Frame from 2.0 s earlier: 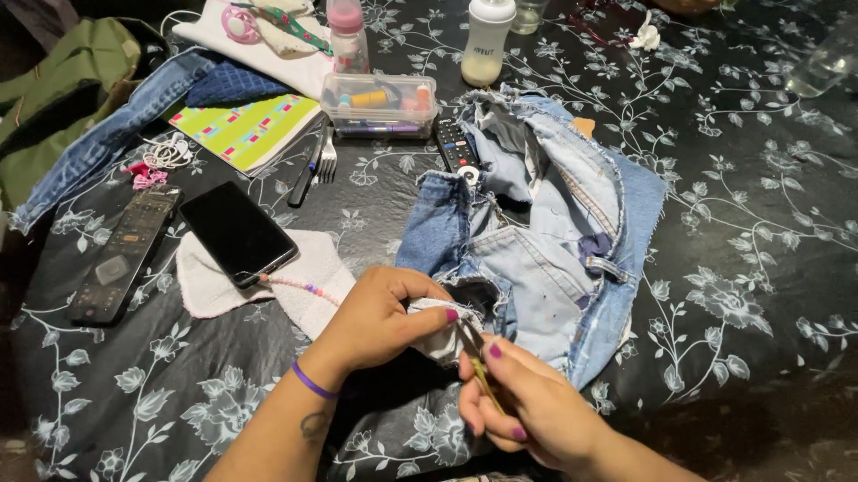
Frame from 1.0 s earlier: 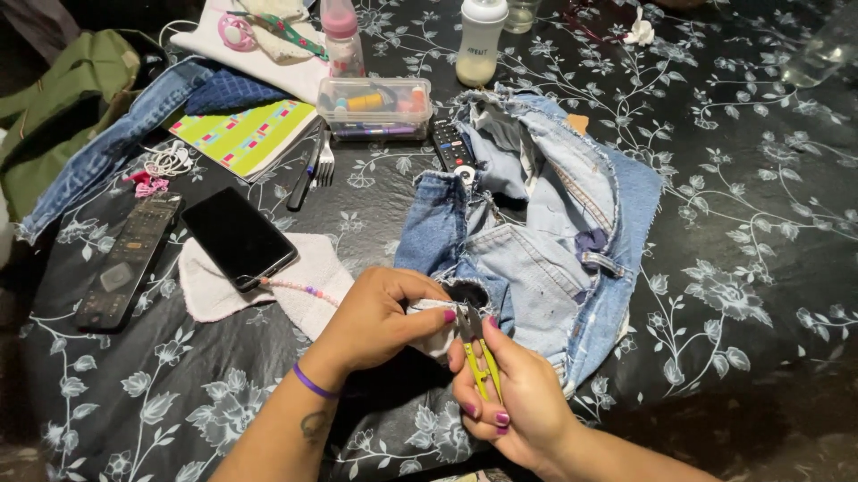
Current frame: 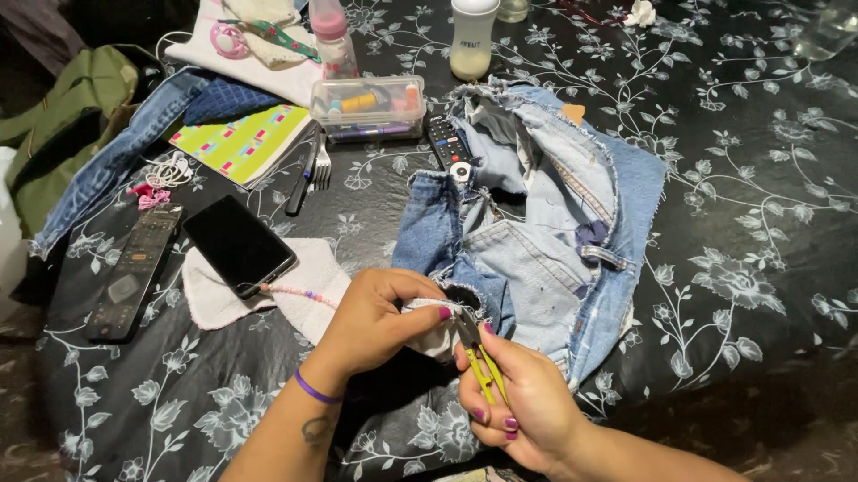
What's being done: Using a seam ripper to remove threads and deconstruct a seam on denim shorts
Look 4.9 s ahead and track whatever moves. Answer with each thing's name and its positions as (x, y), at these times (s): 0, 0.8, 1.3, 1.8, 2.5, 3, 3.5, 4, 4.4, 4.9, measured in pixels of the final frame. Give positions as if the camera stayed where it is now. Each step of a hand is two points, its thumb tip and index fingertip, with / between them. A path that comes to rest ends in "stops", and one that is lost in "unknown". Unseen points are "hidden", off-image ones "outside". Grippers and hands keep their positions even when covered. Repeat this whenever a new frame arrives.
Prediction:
yellow thread snips: (480, 360) (488, 360) (487, 356) (500, 356) (515, 329) (494, 356) (485, 349) (503, 348) (495, 362) (499, 365)
left hand: (445, 310)/(446, 316) (437, 303)/(442, 306) (440, 305)/(446, 307) (429, 290)/(430, 303) (440, 298)/(433, 314) (438, 297)/(435, 311) stops
right hand: (483, 324)/(456, 362) (489, 323)/(466, 367) (491, 318)/(466, 360) (505, 318)/(478, 356) (519, 293)/(495, 332) (489, 315)/(477, 362) (489, 308)/(468, 355) (504, 309)/(486, 353) (498, 322)/(480, 369) (502, 325)/(485, 370)

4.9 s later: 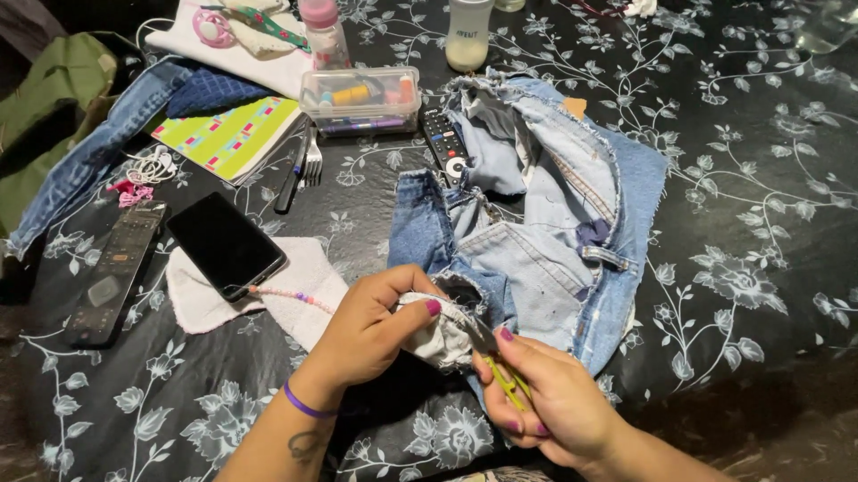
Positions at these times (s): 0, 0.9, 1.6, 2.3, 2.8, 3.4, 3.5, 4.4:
yellow thread snips: (499, 370) (493, 365) (496, 374) (493, 366) (491, 362) (512, 284) (502, 277) (485, 271)
blue denim shorts: (530, 234) (534, 235) (538, 234) (539, 235) (540, 235) (536, 238) (538, 236) (540, 211)
left hand: (437, 301)/(436, 312) (442, 304)/(444, 315) (438, 299)/(439, 310) (440, 302)/(440, 312) (442, 309)/(445, 316) (443, 316)/(447, 320) (446, 316)/(441, 314) (457, 312)/(459, 321)
right hand: (502, 327)/(484, 375) (496, 326)/(479, 372) (498, 331)/(481, 378) (497, 329)/(479, 373) (494, 323)/(475, 368) (475, 309)/(495, 300) (469, 310)/(486, 295) (457, 317)/(475, 294)

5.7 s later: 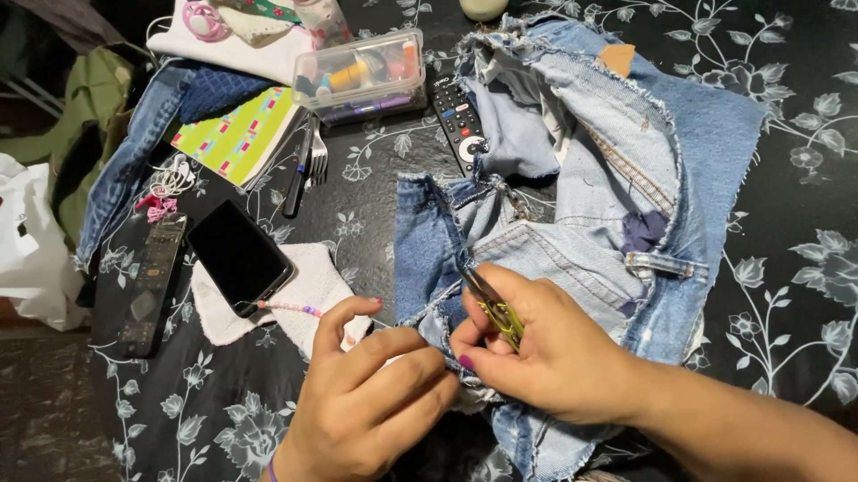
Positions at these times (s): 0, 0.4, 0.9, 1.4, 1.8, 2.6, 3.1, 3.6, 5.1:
yellow thread snips: (495, 308) (500, 286) (528, 315) (527, 297) (526, 327) (513, 343) (513, 330) (516, 285) (500, 297)
left hand: (450, 378)/(449, 382) (459, 373)/(451, 380) (444, 378)/(446, 379) (448, 376)/(447, 380) (447, 375)/(449, 374) (451, 360)/(443, 365) (455, 369)/(454, 366) (462, 372)/(453, 379) (446, 354)/(439, 363)
right hand: (457, 355)/(492, 334) (461, 340)/(483, 310) (459, 365)/(518, 320) (474, 332)/(521, 315) (468, 345)/(515, 333) (463, 350)/(483, 338) (475, 354)/(501, 337) (484, 341)/(505, 304) (507, 312)/(484, 284)

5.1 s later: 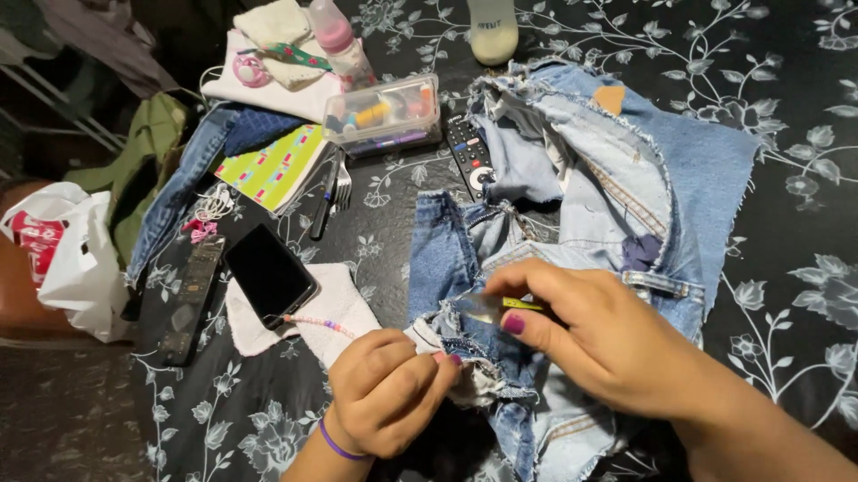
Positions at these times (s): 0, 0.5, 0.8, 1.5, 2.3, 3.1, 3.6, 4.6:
yellow thread snips: (503, 305) (469, 342) (465, 338) (467, 344) (497, 336) (507, 319) (505, 322) (504, 331)
left hand: (453, 356)/(447, 365) (446, 356)/(446, 356) (452, 356)/(448, 358) (455, 362)/(448, 363) (464, 366)/(453, 377) (468, 358)/(452, 369) (447, 337)/(447, 328) (468, 368)/(474, 365)
right hand: (508, 318)/(489, 294) (497, 355)/(482, 328) (500, 361)/(479, 328) (496, 358)/(482, 336) (501, 354)/(468, 317) (477, 339)/(498, 312) (477, 338)/(500, 307) (480, 351)/(485, 325)

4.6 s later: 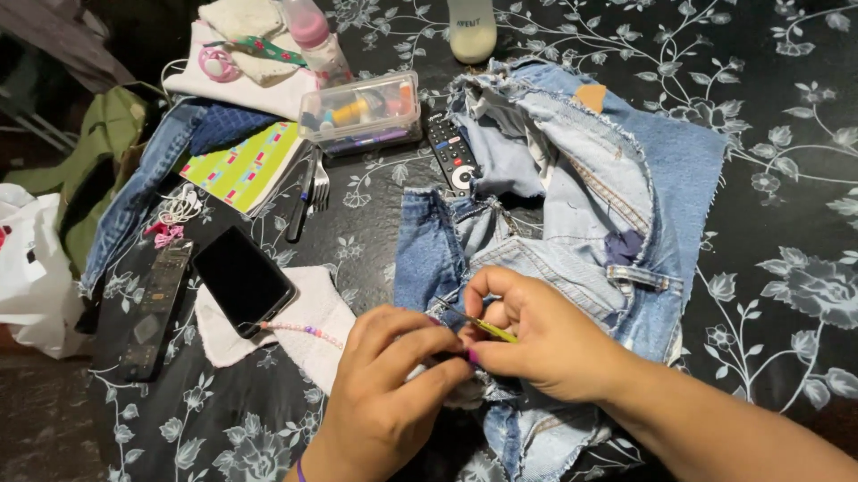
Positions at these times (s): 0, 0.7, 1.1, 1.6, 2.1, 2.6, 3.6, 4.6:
yellow thread snips: (491, 329) (479, 318) (472, 346) (467, 349) (468, 351) (473, 354) (479, 359) (486, 327)
blue denim shorts: (551, 249) (540, 250) (525, 245) (530, 241) (534, 244) (534, 241) (536, 244) (547, 251)
left hand: (459, 368)/(465, 364) (435, 362)/(443, 360) (433, 367)/(439, 362) (436, 365)/(442, 365) (427, 371)/(444, 366) (438, 371)/(443, 369) (442, 372)/(439, 372) (454, 368)/(452, 376)
right hand: (468, 350)/(472, 323) (489, 337)/(483, 303) (488, 360)/(487, 337) (487, 357)/(487, 347) (480, 357)/(509, 367) (491, 360)/(493, 349) (485, 361)/(510, 357) (468, 353)/(469, 328)

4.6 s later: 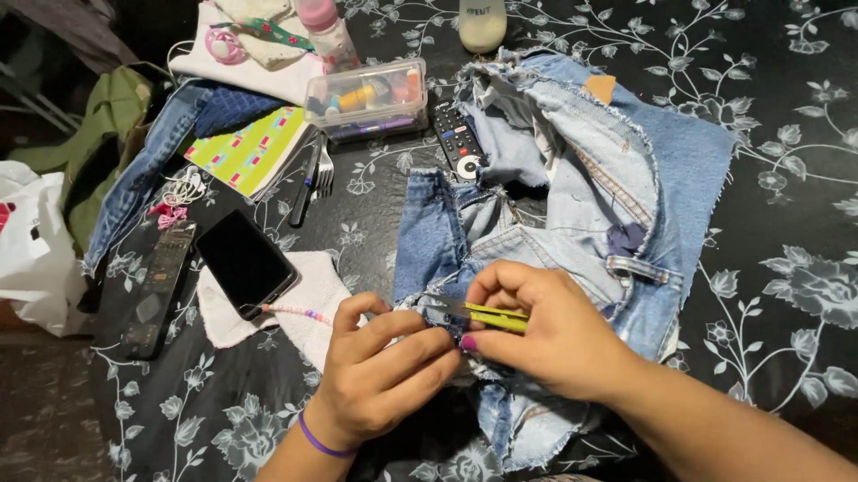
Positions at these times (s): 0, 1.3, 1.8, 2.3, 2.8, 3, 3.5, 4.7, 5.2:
yellow thread snips: (487, 315) (473, 314) (477, 312) (469, 315) (505, 285) (514, 304) (483, 327) (531, 276) (524, 284)
blue denim shorts: (551, 240) (557, 241) (556, 242) (556, 239) (554, 239) (550, 233) (537, 229) (549, 231) (560, 231)
left hand: (455, 352)/(452, 360) (450, 355)/(444, 359) (458, 350)/(461, 353) (448, 355)/(459, 364) (445, 345)/(451, 349) (448, 340)/(448, 347) (444, 340)/(447, 346) (463, 346)/(450, 363) (491, 354)/(459, 336)
right hand: (469, 340)/(470, 316) (460, 336)/(473, 312) (461, 334)/(484, 309) (456, 328)/(486, 310) (481, 306)/(493, 289) (501, 329)/(509, 299) (494, 336)/(504, 316) (490, 316)/(518, 302) (476, 318)/(520, 307)

